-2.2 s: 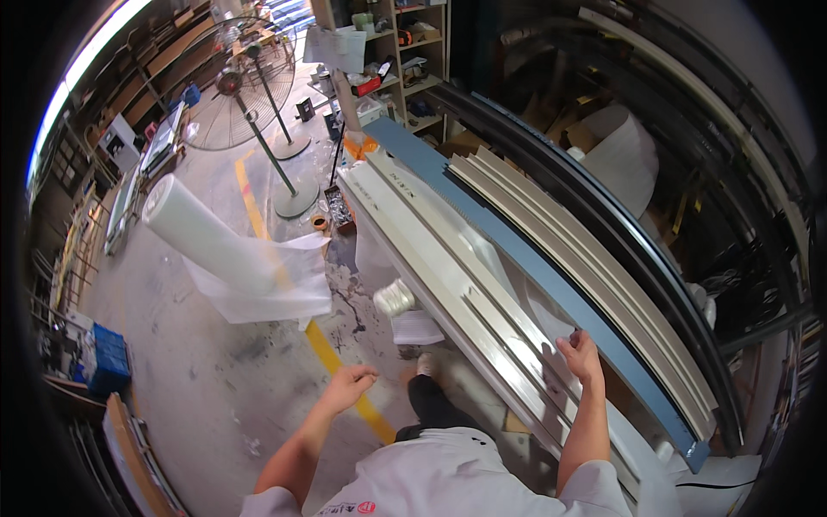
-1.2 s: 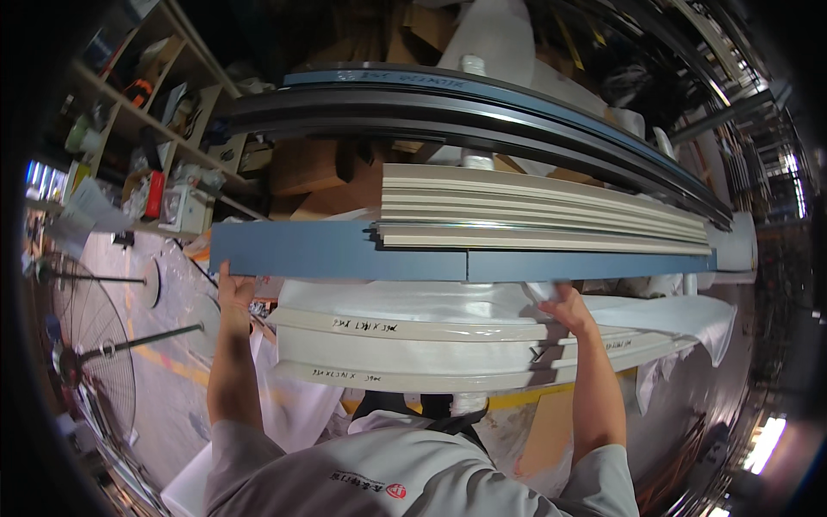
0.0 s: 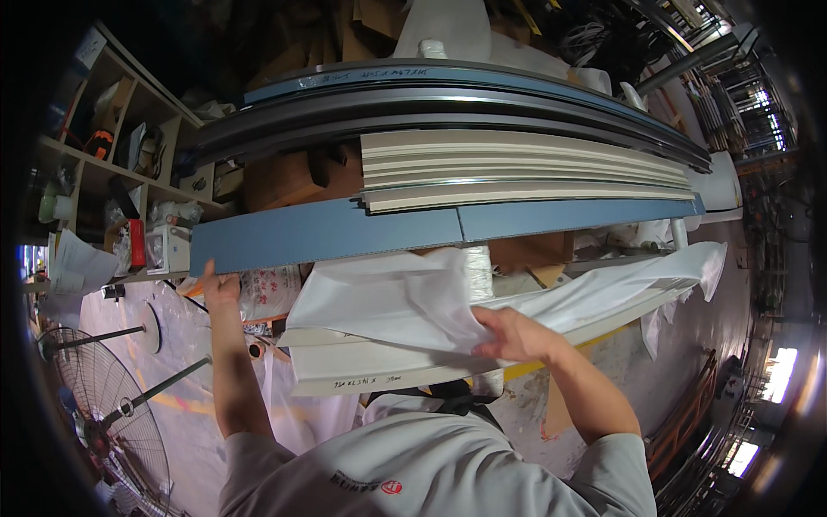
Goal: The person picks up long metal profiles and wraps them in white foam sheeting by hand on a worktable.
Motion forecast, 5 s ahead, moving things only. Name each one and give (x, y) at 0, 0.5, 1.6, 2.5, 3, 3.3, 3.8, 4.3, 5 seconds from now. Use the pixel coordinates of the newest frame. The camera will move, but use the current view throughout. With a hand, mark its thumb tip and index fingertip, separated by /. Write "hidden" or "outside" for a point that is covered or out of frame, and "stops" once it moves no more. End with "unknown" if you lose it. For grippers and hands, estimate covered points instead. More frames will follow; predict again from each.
white foam sheet: (472, 308) (490, 360) (452, 410) (477, 359) (468, 338) (479, 328) (524, 360) (557, 353) (631, 296)
flat blue metal profile: (491, 221) (486, 221) (494, 195) stops
left hand: (209, 258)/(213, 248) (224, 265)/(233, 261) (198, 427)/(200, 421) (256, 305)/(257, 314) (234, 350)/(233, 344) (218, 380)/(217, 382) (324, 375)/(322, 356) (413, 390)/(416, 381) (551, 367)/(546, 359)
right hand: (480, 355)/(476, 336) (503, 471)/(504, 462) (493, 450)/(488, 447) (470, 400)/(480, 390) (491, 395)/(521, 378) (518, 391)/(516, 385) (589, 392)/(581, 364) (554, 398)/(548, 391) (559, 397)/(554, 398)

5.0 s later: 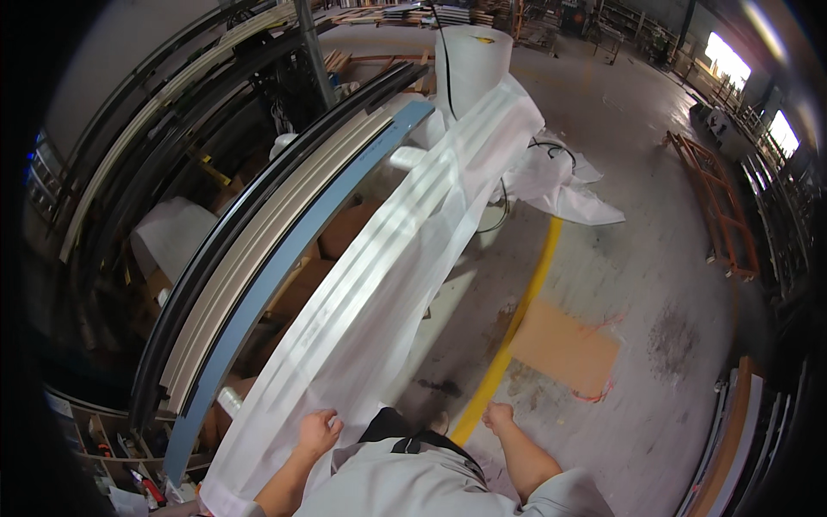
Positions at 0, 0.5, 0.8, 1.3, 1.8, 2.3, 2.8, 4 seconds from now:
white foam sheet: (381, 284) (434, 201) (454, 182) (482, 155) (485, 176) (484, 146) (472, 160) (409, 253)
left hand: (340, 423)/(335, 419) (468, 260)/(457, 244) (473, 234)/(471, 225) (464, 248)/(460, 247) (461, 260)/(453, 263) (492, 191)/(484, 188) (492, 194)/(488, 200) (389, 335)/(395, 337)
right hand: (485, 402)/(483, 407) (533, 308)/(524, 317) (551, 233)/(539, 248) (539, 137)/(529, 145) (543, 148)/(543, 159) (530, 102)/(536, 100) (505, 99)/(509, 100) (473, 186)/(445, 175)

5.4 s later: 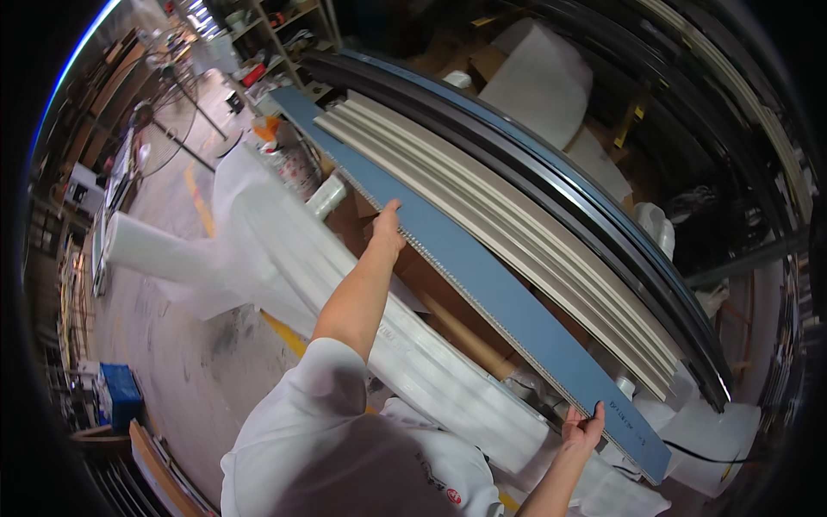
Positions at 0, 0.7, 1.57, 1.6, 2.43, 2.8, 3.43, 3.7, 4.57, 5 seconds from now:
flat blue metal profile: (478, 274) (526, 383) (528, 404) (529, 404) (419, 342) (432, 336) (407, 327) (397, 328) (511, 400) (557, 430)
left hand: (401, 202)/(405, 205) (353, 262)/(350, 241) (368, 330)/(374, 313) (369, 330)/(375, 313) (403, 369)/(414, 357) (407, 371)/(404, 385) (310, 259)/(309, 270) (309, 263)/(306, 279) (341, 256)/(338, 244) (555, 451)/(563, 440)
right hand: (603, 402)/(596, 397) (606, 465)/(605, 452) (580, 487)/(574, 480) (580, 487)/(574, 481) (532, 490)/(573, 451) (535, 482)/(573, 445) (538, 481)/(573, 442) (539, 482)/(574, 444) (527, 479)/(569, 444) (597, 497)/(625, 496)

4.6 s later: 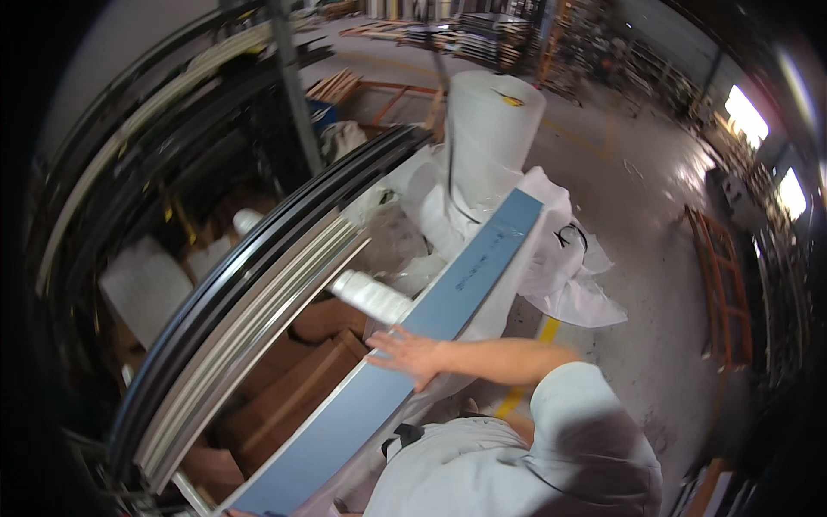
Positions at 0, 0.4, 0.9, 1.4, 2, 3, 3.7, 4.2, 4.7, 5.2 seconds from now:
white foam sheet: (433, 394) (433, 394) (433, 394) (433, 394) (433, 394) (433, 394) (456, 369) (445, 354) (429, 354) (363, 381)
flat blue metal profile: (375, 388) (427, 336) (439, 310) (459, 286) (460, 284) (456, 287) (342, 446) stops
left hand: (229, 514)/(224, 513) (362, 379)/(351, 370) (413, 311)/(404, 314) (401, 322)/(393, 327) (395, 327)/(391, 334) (402, 315)/(403, 329) (464, 391)/(473, 388) (395, 405)/(392, 394) (365, 353)/(370, 354) (376, 333)/(382, 332)
right hand: (424, 388)/(374, 353) (460, 297)/(470, 256) (481, 267)/(493, 240) (516, 215)/(527, 222) (520, 217)/(521, 219) (525, 221)/(524, 213) (575, 253)/(564, 255) (547, 173)/(538, 181) (503, 195)/(496, 190) (425, 346)/(405, 336)

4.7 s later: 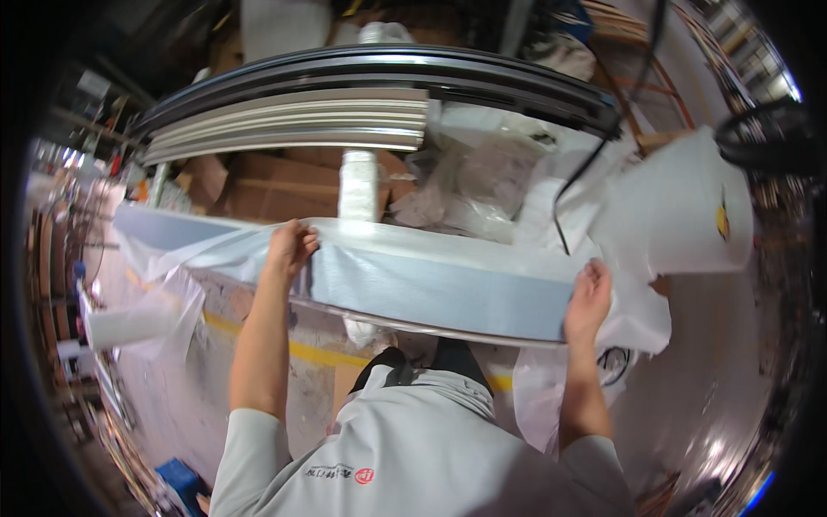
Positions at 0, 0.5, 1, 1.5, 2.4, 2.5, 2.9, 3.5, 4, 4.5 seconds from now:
white foam sheet: (381, 278) (279, 247) (267, 244) (206, 260) (163, 222) (160, 222) (156, 230) (140, 221) stops
left hand: (303, 223)/(305, 227) (317, 222)/(321, 226) (186, 281)/(205, 274) (144, 253)/(148, 248) (160, 202)/(167, 199) (148, 214)/(155, 211) (117, 258)/(118, 246) (105, 211)/(107, 209) (123, 216)/(127, 216) (123, 227)/(127, 222)
right hand: (576, 278)/(584, 264) (327, 276)/(323, 251) (333, 241)/(346, 219) (344, 253)/(360, 235) (177, 228)/(182, 206) (177, 228)/(183, 205) (177, 230)/(184, 208) (184, 236)/(190, 210) (182, 233)/(191, 212) (175, 229)/(187, 211)

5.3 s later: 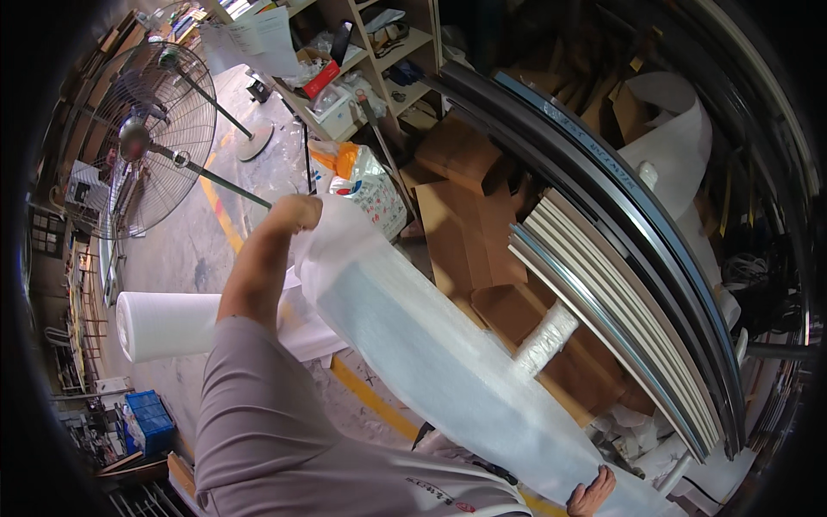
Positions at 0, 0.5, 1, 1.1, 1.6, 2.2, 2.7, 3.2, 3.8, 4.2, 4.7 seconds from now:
white foam sheet: (465, 381) (485, 412) (587, 464) (608, 485) outside (656, 516) (659, 515) outside (663, 510) stops
beige ribbed metal profile bundle: (633, 317) (633, 317) (633, 317) (633, 317) (633, 317) (633, 317) (633, 317) (633, 317) (635, 340) (621, 343) (610, 335)
left hand: (303, 225)/(301, 228) (297, 211)/(299, 200) (415, 287)/(399, 284) (411, 250)/(394, 255) (573, 417)/(573, 405) (593, 435)/(582, 434) (578, 436)/(571, 432) (633, 482)/(635, 473) (624, 471)/(612, 471) (651, 410)/(640, 413) (611, 335)/(601, 325)
right hand: (584, 481)/(605, 465) (582, 482)/(604, 465) (578, 482)/(602, 467) (579, 480)/(602, 466) (598, 476)/(618, 460) (655, 486)/(656, 486) (652, 486)/(654, 485) (650, 491)/(646, 488) (689, 445)/(690, 441) (681, 458)/(685, 457) (684, 458)/(685, 458)

